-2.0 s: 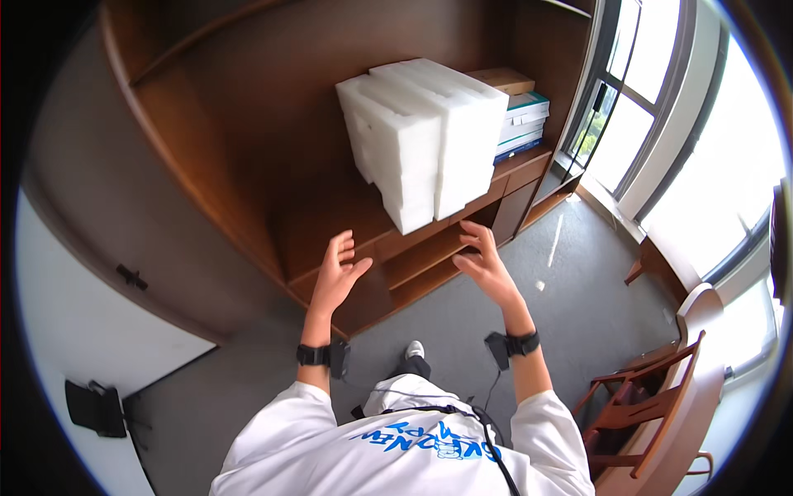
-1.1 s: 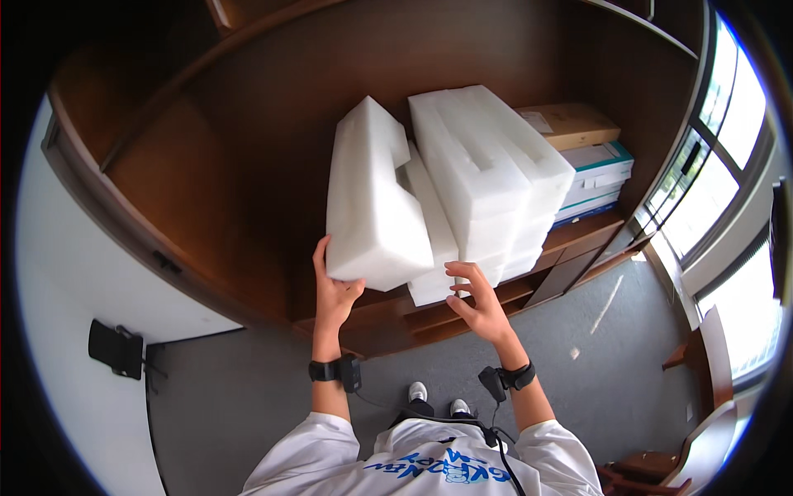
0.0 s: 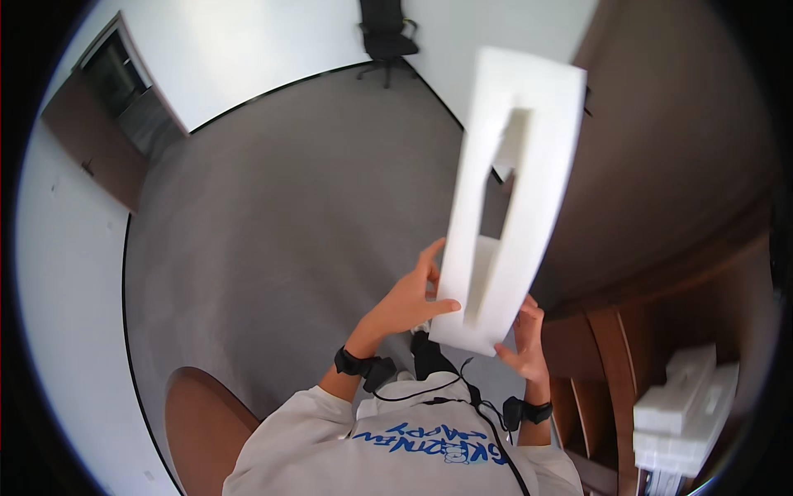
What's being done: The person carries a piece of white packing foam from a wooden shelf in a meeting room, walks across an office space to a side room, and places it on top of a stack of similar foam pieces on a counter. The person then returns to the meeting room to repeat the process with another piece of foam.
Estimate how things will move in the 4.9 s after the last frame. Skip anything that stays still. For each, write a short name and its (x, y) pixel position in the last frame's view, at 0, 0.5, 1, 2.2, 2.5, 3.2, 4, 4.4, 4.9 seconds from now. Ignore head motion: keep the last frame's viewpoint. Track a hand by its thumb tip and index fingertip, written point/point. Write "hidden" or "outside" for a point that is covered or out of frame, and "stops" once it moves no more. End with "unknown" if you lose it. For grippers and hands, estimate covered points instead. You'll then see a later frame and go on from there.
white U-shaped packing foam: (506, 202) (325, 164) (288, 169) (199, 184) (165, 175) (159, 140) (161, 111) (174, 89) (178, 76)
left hand: (457, 302)/(445, 245) (295, 211)/(277, 182) (279, 222)/(259, 202) (162, 238)/(176, 246) (127, 234)/(141, 240) (124, 176)/(131, 181) (139, 132)/(140, 133) (152, 107)/(153, 106) (160, 96)/(159, 98)
right hand: (497, 342)/(516, 300) (385, 165)/(377, 149) (330, 134)/(324, 96) (229, 133)/(233, 135) (198, 127)/(195, 128) (194, 99)/(194, 107) (185, 87)/(186, 90) (198, 72)/(199, 73) (190, 59)/(190, 59)

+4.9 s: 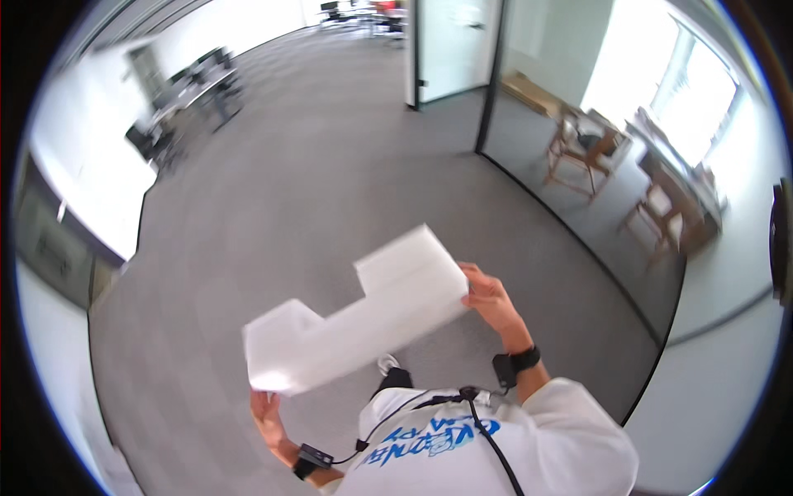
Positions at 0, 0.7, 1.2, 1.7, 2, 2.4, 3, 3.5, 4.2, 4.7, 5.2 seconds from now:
white U-shaped packing foam: (356, 322) (303, 124) (288, 69) (277, 52) (272, 49) (276, 37) (270, 31) (286, 24) (280, 17) stops
left hand: (268, 391)/(253, 377) (233, 160)/(234, 161) (245, 90)/(245, 91) (245, 66)/(245, 68) (241, 66)/(241, 66) (253, 45)/(253, 48) (249, 42)/(249, 42) (265, 26)/(268, 28) (265, 21)/(267, 22) (268, 22)/(267, 22) (271, 15)/(272, 17)
right hand: (465, 287)/(456, 275) (369, 107)/(366, 106) (335, 55)/(335, 57) (313, 39)/(312, 42) (305, 37)/(304, 38) (300, 29)/(302, 30) (293, 23)/(292, 23) (309, 20)/(307, 22) (297, 13)/(296, 14) stops

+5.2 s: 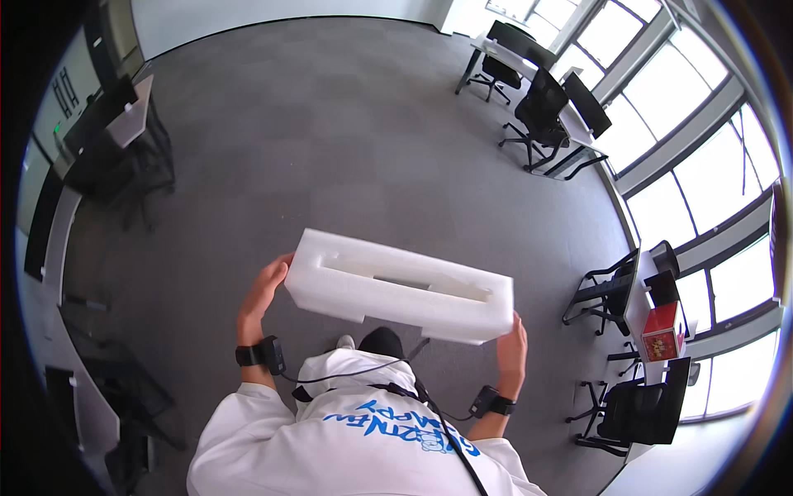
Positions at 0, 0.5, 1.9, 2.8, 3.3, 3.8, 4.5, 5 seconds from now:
white U-shaped packing foam: (400, 288) (405, 129) (435, 11) (463, 4) (488, 8) (493, 8) (515, 13) (518, 10)
left hand: (285, 260)/(297, 255) (324, 130)/(325, 136) (398, 9)/(398, 12) outside/(435, 3) (468, 2)/(469, 3) (473, 6)/(473, 7) (502, 8)/(502, 10) (505, 6)/(504, 8)
right hand: (505, 319)/(504, 307) (476, 148)/(474, 144) (469, 26)/(466, 28) (487, 18)/(486, 18) (507, 27)/(509, 27) (510, 18)/(510, 20) (531, 27)/(531, 28) (534, 22)/(532, 23)

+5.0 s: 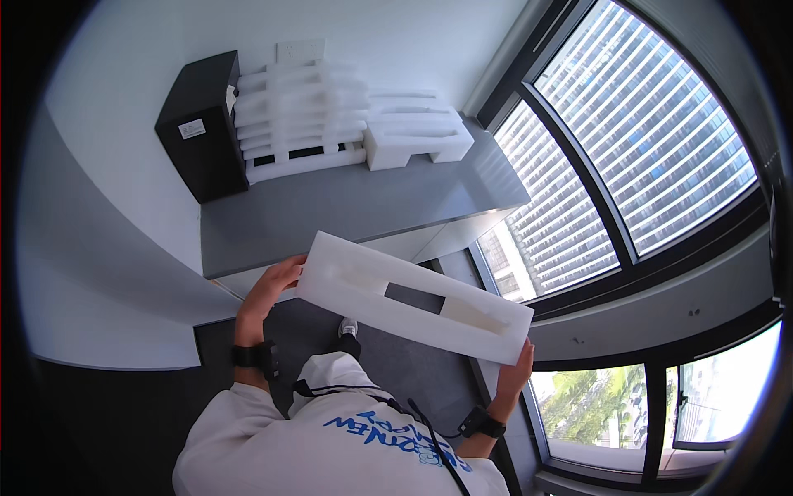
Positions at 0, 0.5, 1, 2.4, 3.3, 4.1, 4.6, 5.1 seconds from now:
white U-shaped packing foam: (415, 298) (460, 148) (429, 81) (414, 85) hidden hidden hidden hidden
left hand: (300, 262)/(310, 251) (393, 150)/(384, 139) (376, 91)/(370, 91) (308, 285)/(301, 282) outside unknown
right hand: (529, 342)/(516, 327) (532, 188)/(533, 188) (471, 93)/(470, 96) (424, 190)/(414, 179) (214, 393)/(216, 400) unknown

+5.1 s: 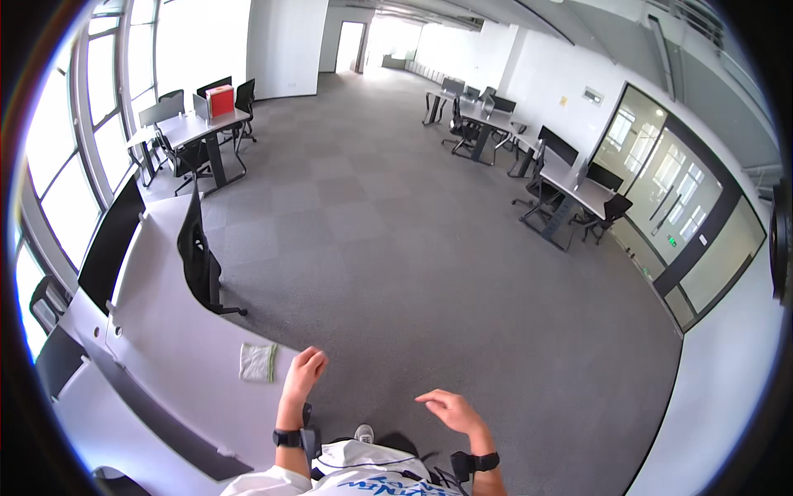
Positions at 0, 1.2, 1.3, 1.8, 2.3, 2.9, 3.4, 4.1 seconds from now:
left hand: (322, 349)/(325, 361) (354, 102)/(353, 106) (356, 99)/(355, 103) (323, 95)/(325, 98) (351, 74)/(350, 76) (328, 72)/(329, 73) (349, 62)/(348, 63) (336, 61)/(337, 62)
right hand: (429, 399)/(420, 396) (409, 128)/(406, 127) (409, 123)/(407, 123) (374, 88)/(372, 88) (383, 88)/(382, 88) (360, 68)/(361, 69) (372, 75)/(374, 74) (359, 65)/(360, 65)

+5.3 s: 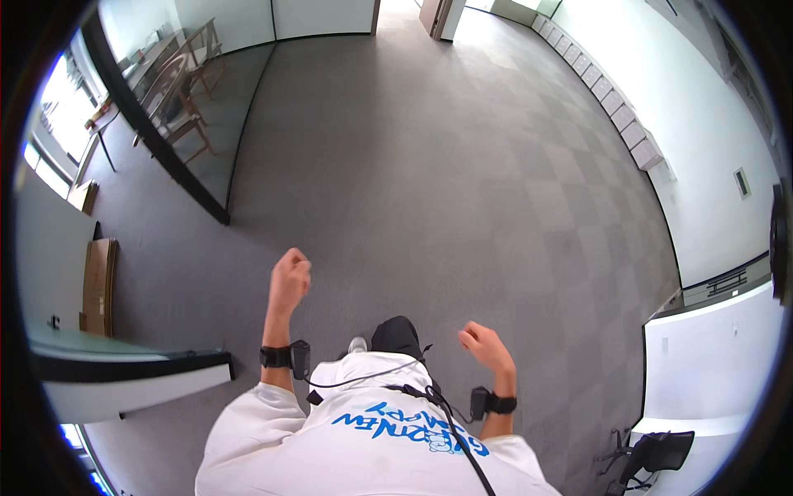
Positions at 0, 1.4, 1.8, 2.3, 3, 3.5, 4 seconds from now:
left hand: (305, 259)/(307, 267) (417, 17)/(417, 19) (396, 5)/(397, 5) outside outside outside outside
right hand: (461, 332)/(466, 338) (473, 34)/(473, 36) (446, 2)/(447, 4) (449, 1)/(449, 3) outside outside outside

